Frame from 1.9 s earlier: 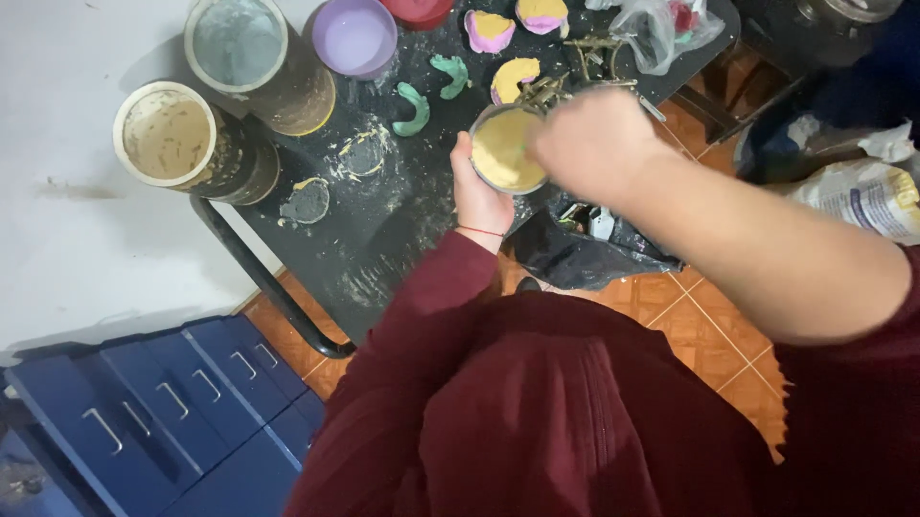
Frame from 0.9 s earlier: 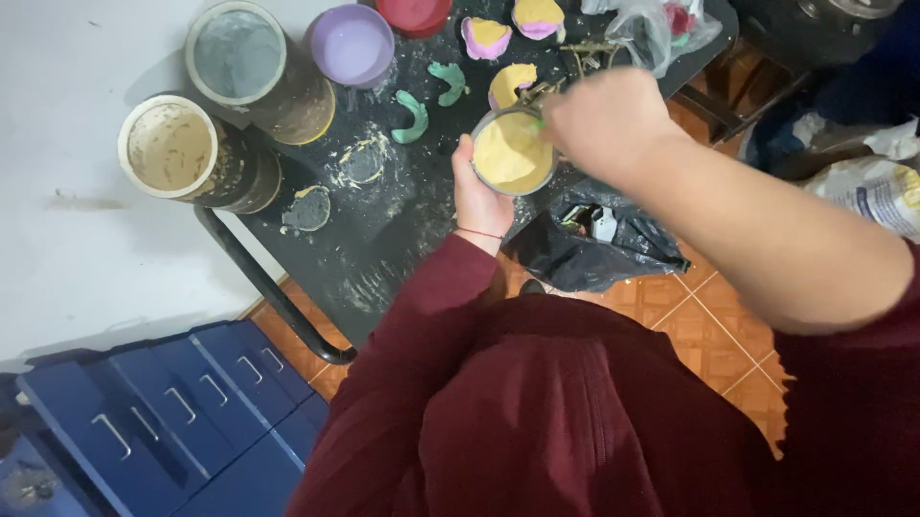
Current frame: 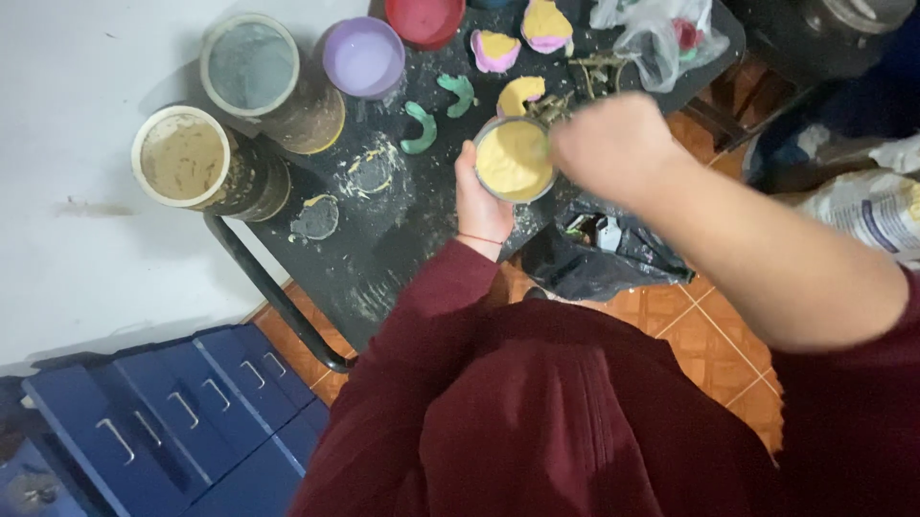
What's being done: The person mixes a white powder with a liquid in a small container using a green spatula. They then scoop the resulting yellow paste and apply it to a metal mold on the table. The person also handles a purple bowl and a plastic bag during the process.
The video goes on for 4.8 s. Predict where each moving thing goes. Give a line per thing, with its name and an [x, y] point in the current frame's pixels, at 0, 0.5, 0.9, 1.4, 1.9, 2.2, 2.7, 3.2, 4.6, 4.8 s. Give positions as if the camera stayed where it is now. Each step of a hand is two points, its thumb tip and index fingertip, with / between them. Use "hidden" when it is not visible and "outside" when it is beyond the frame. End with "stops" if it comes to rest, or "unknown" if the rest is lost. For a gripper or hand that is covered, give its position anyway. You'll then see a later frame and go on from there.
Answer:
small clear mixing cup: [515, 159] [515, 157] [513, 159] [503, 166] [486, 170] [478, 173] stops
green spatula: [543, 146] [567, 160] [567, 156] [592, 166] [541, 138] [577, 123] [570, 133] [456, 201] [499, 172] [528, 153]
white-rimmed jar of cream powder: [207, 167] [207, 167] [207, 167] [207, 167] [207, 167] [207, 167] [203, 186] [381, 205] [391, 192] [376, 186]
left hand: [464, 142]/[501, 121] [463, 135]/[505, 113] [460, 142]/[496, 122] [454, 152]/[483, 129] [459, 188]/[454, 158] [399, 181]/[376, 158] [238, 210]/[189, 212] [402, 267]/[375, 246] [431, 248]/[403, 227] [411, 238]/[377, 219]
right hand: [557, 151]/[581, 146] [604, 175]/[571, 158] [609, 171]/[609, 160] [620, 186]/[624, 199] [558, 170]/[539, 170] [586, 156]/[572, 151] [580, 175]/[581, 171] [494, 196]/[488, 186] [531, 164]/[520, 166] [555, 156]/[549, 148]

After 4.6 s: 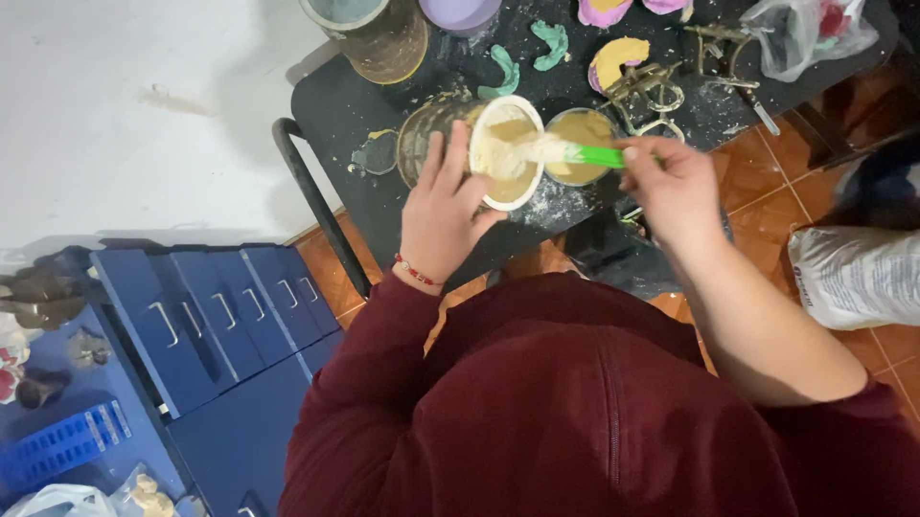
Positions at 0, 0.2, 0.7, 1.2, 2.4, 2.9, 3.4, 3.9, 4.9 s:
small clear mixing cup: [579, 145] [579, 145] [579, 145] [579, 145] [570, 153] [570, 149] [570, 150] [556, 144] [557, 150]
green spatula: [589, 154] [627, 140] [607, 151] [605, 147] [607, 154] [593, 168] [592, 155] [603, 153] [589, 163]
white-rimmed jar of cream powder: [477, 149] [465, 139] [313, 107] [277, 86] stops
left hand: [501, 215]/[480, 187] [484, 201]/[457, 174] [331, 141]/[290, 136] [307, 104]/[268, 104] [573, 204]/[552, 117] [573, 201]/[552, 113] [576, 200]/[553, 113] [547, 172]/[533, 107] [518, 128]/[540, 101]
right hand: [627, 152]/[614, 151] [657, 149]/[653, 139] [606, 160]/[607, 141] [600, 149]/[603, 136] [593, 169]/[588, 157] [579, 178]/[576, 164] [572, 167]/[572, 156] [622, 153]/[620, 149] [592, 181]/[622, 181]

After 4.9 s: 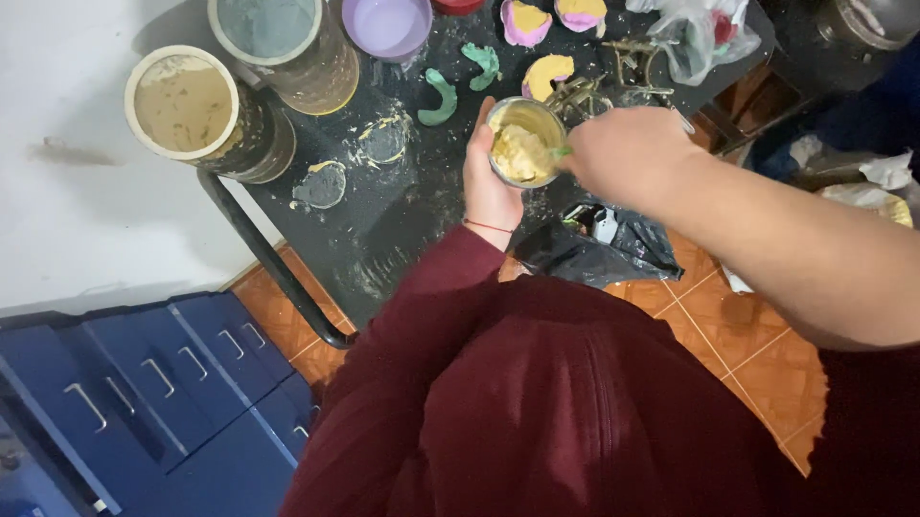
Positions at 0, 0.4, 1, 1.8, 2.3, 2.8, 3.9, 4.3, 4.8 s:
small clear mixing cup: [525, 144] [530, 148] [539, 152] [548, 158] [537, 151] [534, 151] [546, 140] [544, 138] [535, 140]
green spatula: [558, 152] hidden hidden hidden hidden hidden [598, 123] [577, 118] [587, 124]
left hand: [480, 129]/[496, 100] [483, 130]/[513, 105] [494, 127]/[530, 111] [502, 131]/[541, 121] [491, 126]/[524, 121] [489, 125]/[526, 115] [515, 119]/[522, 98] [497, 120]/[524, 92] [493, 122]/[522, 108]
right hand: [564, 169]/[590, 166] [587, 167]/[590, 164] [599, 168]/[606, 162] [598, 145]/[611, 141] [596, 170]/[601, 166] [591, 163]/[603, 157] [628, 130]/[624, 121] [580, 129]/[613, 125] [600, 158]/[606, 158]

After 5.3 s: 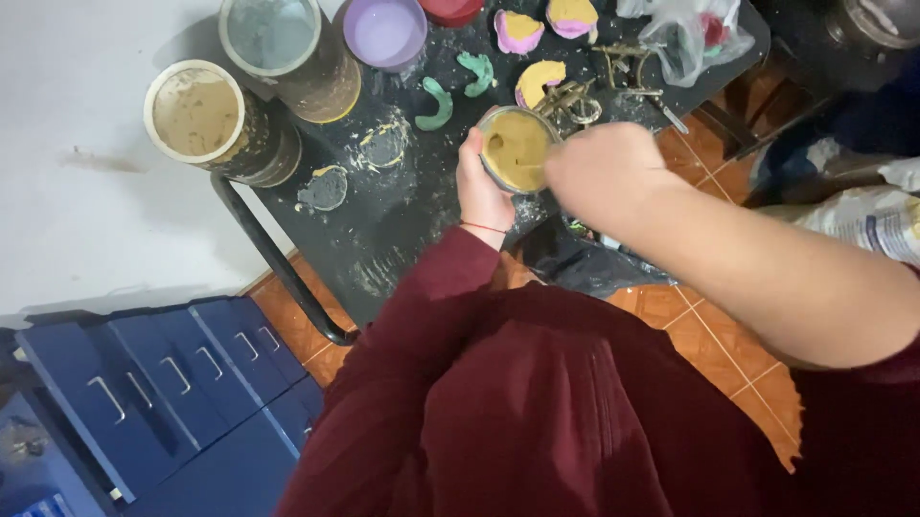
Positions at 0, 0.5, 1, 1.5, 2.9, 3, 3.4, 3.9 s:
small clear mixing cup: [517, 149] [530, 152] [529, 164] [476, 200] [302, 309] [304, 313] [287, 309] [305, 295]
green spatula: [569, 138] [579, 143] [634, 157] [578, 164] [278, 309] [269, 328] [322, 324] [341, 289]
left hand: [471, 132]/[498, 112] [473, 132]/[513, 111] [472, 147]/[511, 124] [417, 202]/[439, 166] [264, 322]/[256, 288] [268, 323]/[261, 289] [247, 320]/[242, 286] [253, 315]/[279, 279]
right hand: [580, 169]/[583, 167] [601, 157]/[598, 132] [676, 159]/[665, 144] [611, 169]/[612, 166] [305, 308]/[303, 295] [294, 311]/[282, 304] [337, 329]/[347, 315] [354, 291]/[364, 288]

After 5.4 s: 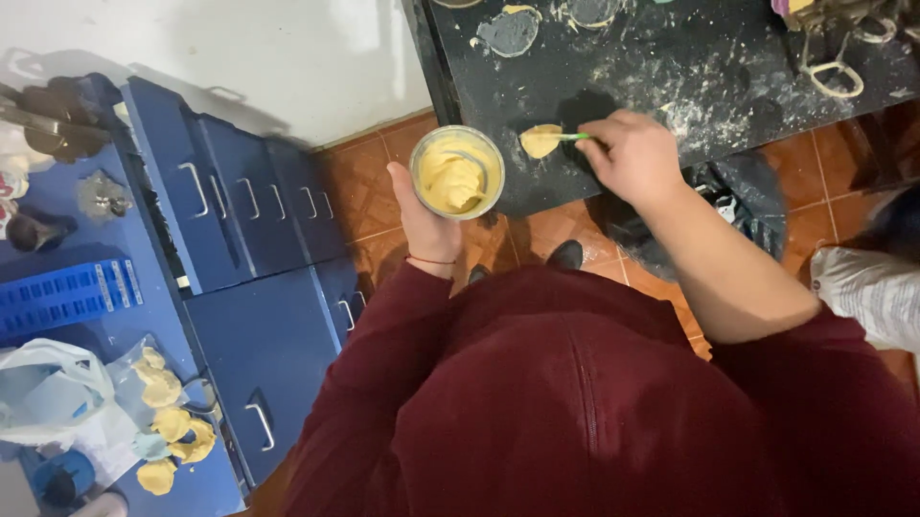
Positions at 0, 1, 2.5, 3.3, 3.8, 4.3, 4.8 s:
small clear mixing cup: [457, 172] [474, 135] [495, 145] [607, 150] [724, 83] [716, 41] [715, 57]
green spatula: [569, 136] [531, 154] [516, 146] [701, 186] [764, 33] [729, 42] [729, 42]
left hand: [392, 171]/[440, 145] [410, 135]/[447, 103] [440, 125]/[484, 111] [583, 115]/[613, 100] [734, 88]/[721, 74] [718, 63]/[712, 41] [730, 129]/[701, 103]
right hand: [582, 136]/[587, 125] [552, 164]/[550, 170] [562, 162]/[546, 135] [755, 197]/[752, 196] [830, 73]/[825, 67] outside [851, 59]/[861, 54]

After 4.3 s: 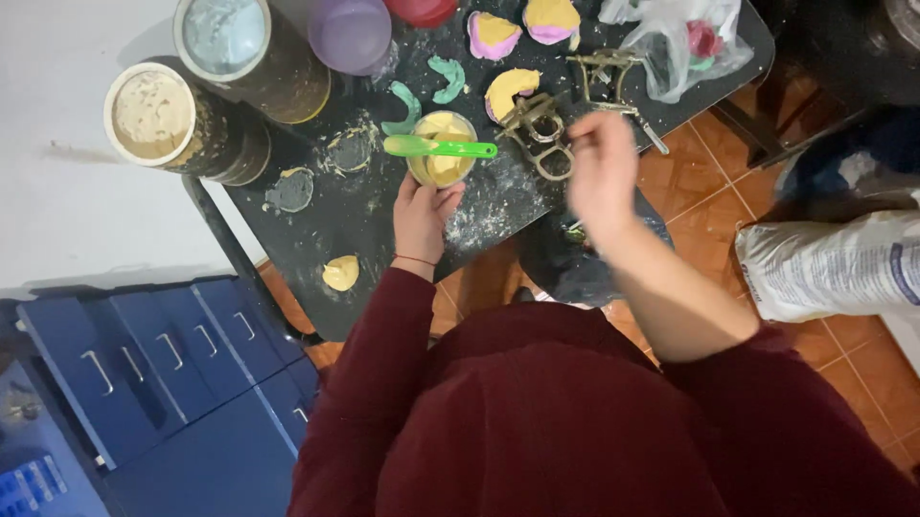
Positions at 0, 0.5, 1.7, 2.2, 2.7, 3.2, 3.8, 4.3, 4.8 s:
green spatula: [440, 146] [440, 146] [440, 146] [440, 146] [440, 146] [432, 143] [381, 280] [365, 295] [362, 298]
metal dental articulator mold: [538, 134] [535, 135] [292, 274] [296, 279] [290, 288] [294, 281] stops
left hand: [430, 179]/[429, 158] [451, 234]/[438, 209] [250, 275]/[246, 262] [263, 281]/[260, 265] [268, 300]/[260, 280] [283, 375]/[272, 358] [299, 448]/[299, 441] [299, 458]/[300, 453] [297, 459]/[298, 454]
right hand: [586, 140]/[580, 128] [551, 132]/[559, 124] [303, 271]/[293, 247] [304, 280]/[288, 256] [313, 282]/[276, 245] [451, 184]/[435, 165] [370, 319]/[377, 306] [351, 335]/[351, 319] [351, 340]/[351, 325]

